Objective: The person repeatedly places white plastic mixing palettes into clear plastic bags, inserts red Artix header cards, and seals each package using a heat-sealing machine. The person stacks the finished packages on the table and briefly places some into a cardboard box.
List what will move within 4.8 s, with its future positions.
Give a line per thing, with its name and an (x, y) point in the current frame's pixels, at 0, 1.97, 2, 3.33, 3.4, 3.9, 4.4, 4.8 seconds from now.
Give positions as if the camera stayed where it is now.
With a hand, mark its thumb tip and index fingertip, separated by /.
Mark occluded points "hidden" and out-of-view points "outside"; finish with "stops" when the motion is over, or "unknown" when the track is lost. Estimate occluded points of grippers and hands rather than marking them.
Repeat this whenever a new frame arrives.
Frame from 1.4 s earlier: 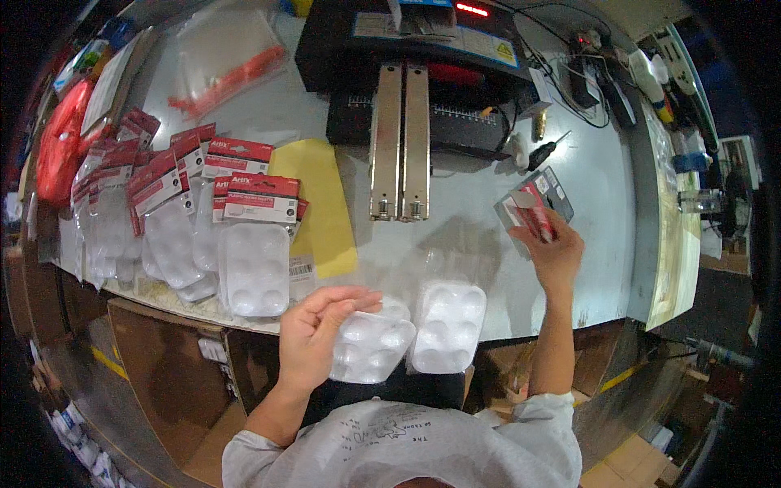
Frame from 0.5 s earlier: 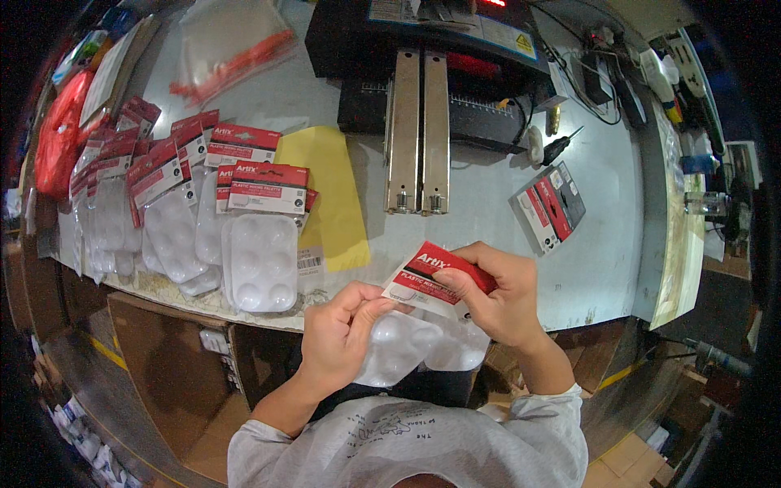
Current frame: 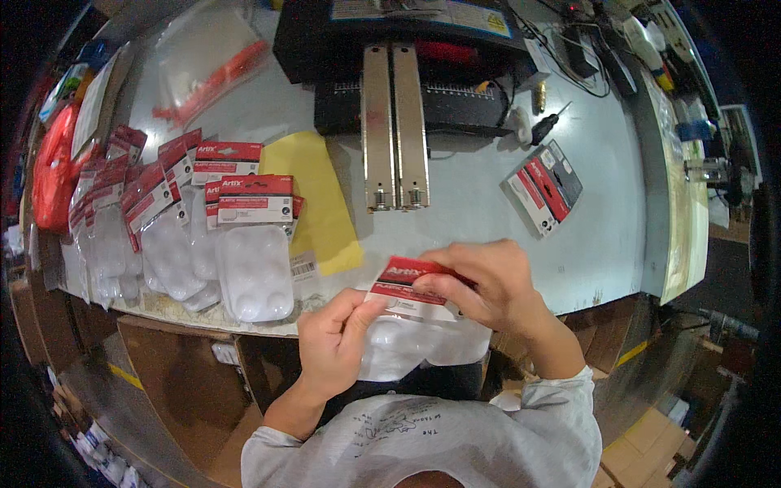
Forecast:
red Artix header card: (415, 288) (383, 213) (383, 210) (289, 198) stops
bagged white palette: (397, 343) (390, 297) (389, 295) (307, 263) stops
red Artix header card: hidden hidden hidden (531, 179) (533, 177) (558, 223) (436, 285) (433, 284)
bagged white palette: hidden (371, 357) (371, 357) (373, 334) (375, 336) (384, 342) (404, 350) (408, 343)
left hand: (373, 300)/(375, 301) (340, 233)/(347, 254) (339, 228)/(346, 249) (336, 283)/(350, 279) (334, 284)/(352, 281) (371, 296)/(388, 290) (390, 302)/(394, 303) (382, 299)/(384, 298)
right hand: (423, 286)/(429, 258) (435, 232)/(433, 246) (436, 227)/(433, 241) (519, 203)/(559, 158) (519, 203)/(558, 160) (514, 250)/(551, 203) (427, 282)/(436, 261) (435, 274)/(443, 255)

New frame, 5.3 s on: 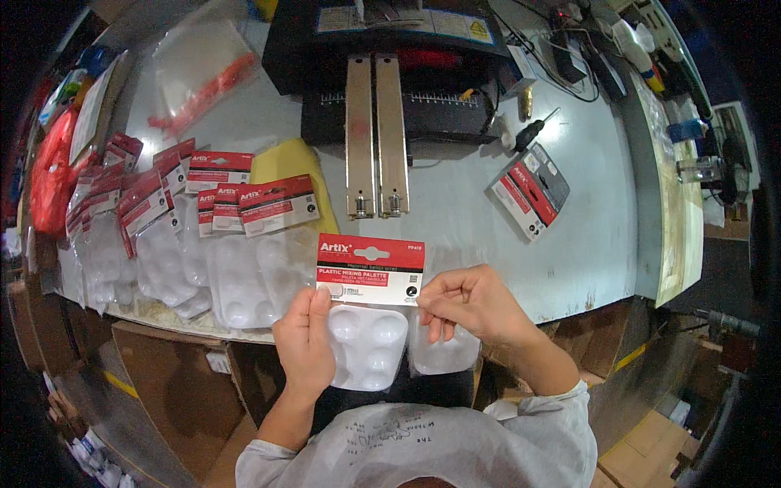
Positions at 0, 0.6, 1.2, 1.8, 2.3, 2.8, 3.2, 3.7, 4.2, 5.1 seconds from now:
red Artix header card: (370, 270) (329, 205) (260, 182) stops
bagged white palette: (366, 346) (343, 294) (271, 252) stops
red Artix header card: hidden hidden (521, 188) (529, 184) (418, 284) (379, 270) (371, 249) (361, 200) (204, 208) (168, 194)
bagged white palette: hidden (370, 342) (368, 330) (369, 346) (390, 357) (368, 346) (373, 334) (374, 287) (240, 269) (195, 255)
bagged white palette: hidden hidden hidden hidden hidden hidden hidden (364, 344) (364, 344) (355, 325)
left hand: (322, 290)/(334, 295) (286, 227)/(291, 223) (342, 287)/(335, 282) (332, 294)/(349, 286) (376, 317)/(381, 309) (327, 296)/(339, 300) (328, 273)/(337, 284) (320, 219)/(329, 237) (248, 242)/(226, 222) (330, 282)/(324, 283)
right hand: (423, 298)/(421, 310) (472, 189)/(476, 183) (501, 212)/(545, 159) (519, 190)/(544, 163) (412, 304)/(422, 276) (428, 289)/(429, 292) (423, 267)/(423, 284) (413, 215)/(410, 224) (507, 206)/(549, 164) (505, 225)/(542, 180)

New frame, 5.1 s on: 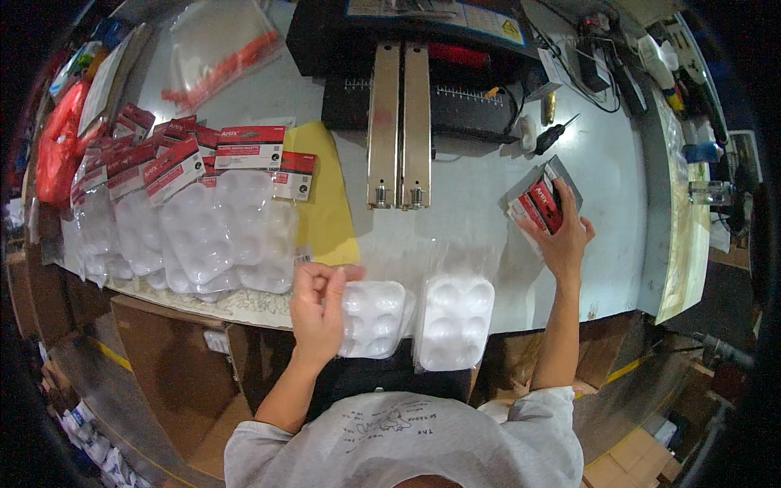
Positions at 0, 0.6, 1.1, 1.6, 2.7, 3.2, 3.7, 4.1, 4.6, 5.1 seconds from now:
red Artix header card: (541, 205) (547, 196) (472, 284) (419, 291) (379, 186) (213, 190) (215, 182) (214, 181) (255, 171) (255, 171)
bagged white palette: (370, 318) (366, 350) (399, 356) (376, 353) (378, 277) (209, 258) (211, 260) (214, 259) (251, 250) (251, 250)
yellow barcode sticker sheet: (320, 198) (320, 198) (320, 198) (320, 198) (320, 198) (319, 201) (316, 164) (320, 155) (282, 147) (621, 218)
left hand: (340, 270)/(333, 270) (316, 275)/(334, 276) (393, 315)/(400, 299) (378, 307)/(382, 304) (337, 210)/(342, 218) (266, 232)/(236, 191) (304, 250)/(292, 204) (299, 236)/(286, 197) (288, 222)/(272, 186) (353, 331)/(339, 305)
right hand: (518, 227)/(558, 186) (526, 214)/(558, 173) (474, 300)/(485, 263) (422, 309)/(434, 281) (434, 212)/(425, 221) (351, 259)/(358, 224) (316, 210)/(348, 166) (305, 202)/(325, 168) (288, 201)/(292, 187) (633, 230)/(641, 243)

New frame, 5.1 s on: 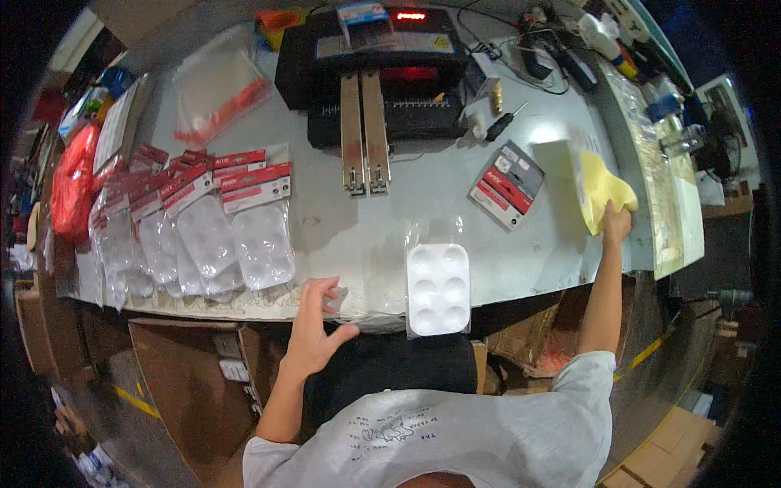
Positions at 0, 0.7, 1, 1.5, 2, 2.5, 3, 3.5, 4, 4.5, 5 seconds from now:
red Artix header card: (506, 187) (500, 184) (498, 186) (481, 188) (385, 235) (383, 245) (363, 234) (363, 214) (358, 190) (253, 197) (300, 189)
bagged white palette: (370, 323) (370, 289) (370, 287) (361, 305) (370, 303) (374, 295) (363, 291) (367, 275) (367, 252) (272, 245) (305, 233)
stack of bagged white palettes: (438, 288) (438, 288) (438, 288) (438, 288) (438, 288) (438, 288) (438, 288) (438, 288) (438, 288) (440, 297) (368, 297)
yellow barcode sticker sheet: (594, 187) (565, 156) stops
left hand: (350, 312)/(336, 291) (336, 244)/(350, 247) (342, 242)/(354, 243) (339, 263)/(352, 262) (356, 267)/(363, 267) (358, 263)/(360, 265) (320, 254)/(332, 261) (325, 228)/(334, 244) (327, 205)/(329, 224) (300, 239)/(264, 205) (350, 273)/(322, 257)
right hand: (608, 196)/(621, 206) (484, 213)/(521, 156) (484, 212)/(522, 157) (449, 227)/(479, 182) (373, 256)/(404, 238) (386, 250)/(392, 237) (413, 258)/(408, 267) (409, 225)/(408, 243) (405, 203)/(399, 213) (473, 264)/(483, 241) (486, 207)/(518, 166)

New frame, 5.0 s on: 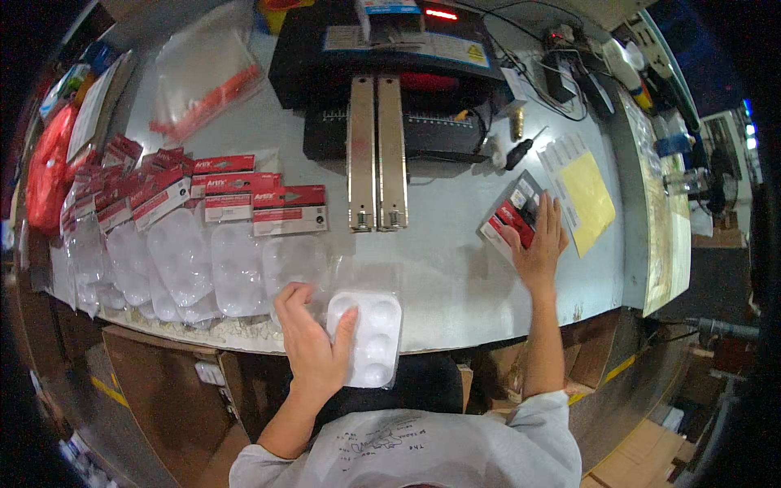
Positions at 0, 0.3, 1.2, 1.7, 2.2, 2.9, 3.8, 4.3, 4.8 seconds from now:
red Artix header card: (515, 220) (507, 219) (509, 217) (510, 222) (508, 231) (504, 217) (403, 299) (373, 274) (363, 244)
bagged white palette: (365, 337) (370, 339) (374, 357) (380, 361) (369, 361) (386, 362) (381, 358) (367, 350) (367, 326)
stack of bagged white palettes: (366, 340) (376, 308) stops
left hand: (346, 311)/(315, 291) (341, 300)/(327, 297) (350, 302)/(368, 297) (355, 306)/(373, 301) (344, 314)/(362, 307) (367, 316)/(384, 308) (368, 318)/(371, 315) (326, 303)/(336, 307) (325, 257)/(333, 275)
right hand: (493, 239)/(533, 199) (482, 252)/(528, 194) (484, 245)/(523, 181) (492, 232)/(517, 184) (504, 164)/(511, 132) (485, 232)/(519, 192) (396, 298)/(405, 279) (423, 308)/(415, 314) (411, 263)/(404, 273)

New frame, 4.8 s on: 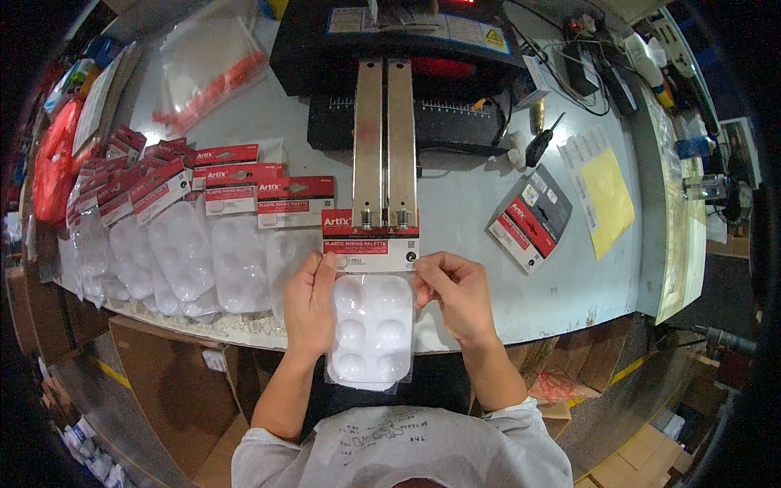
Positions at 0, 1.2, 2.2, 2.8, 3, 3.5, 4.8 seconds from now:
red Artix header card: (370, 240) (243, 205) stops
bagged white palette: (371, 327) (251, 277) stops
red Artix header card: (531, 221) (525, 235) (423, 302) (377, 271) (368, 224) (245, 189) (199, 172)
bagged white palette: hidden (375, 335) (396, 359) (370, 349) (374, 308) (257, 281) (209, 247)
red Artix header card: hidden hidden (528, 222) (528, 222) (528, 222) (520, 223) (403, 283)
bagged white palette: hidden hidden hidden hidden hidden (362, 336) (384, 348)
left hand: (329, 253)/(338, 271) (353, 301)/(347, 293) (383, 319)/(385, 319) (328, 291)/(336, 295) (325, 248)/(328, 263) (214, 216)/(211, 201) (371, 300)/(372, 302)
right hand: (420, 261)/(412, 272) (501, 248)/(524, 212) (421, 312)/(428, 287) (427, 301)/(422, 306) (425, 249)/(415, 256) (499, 223)/(533, 188) (401, 301)/(416, 274)

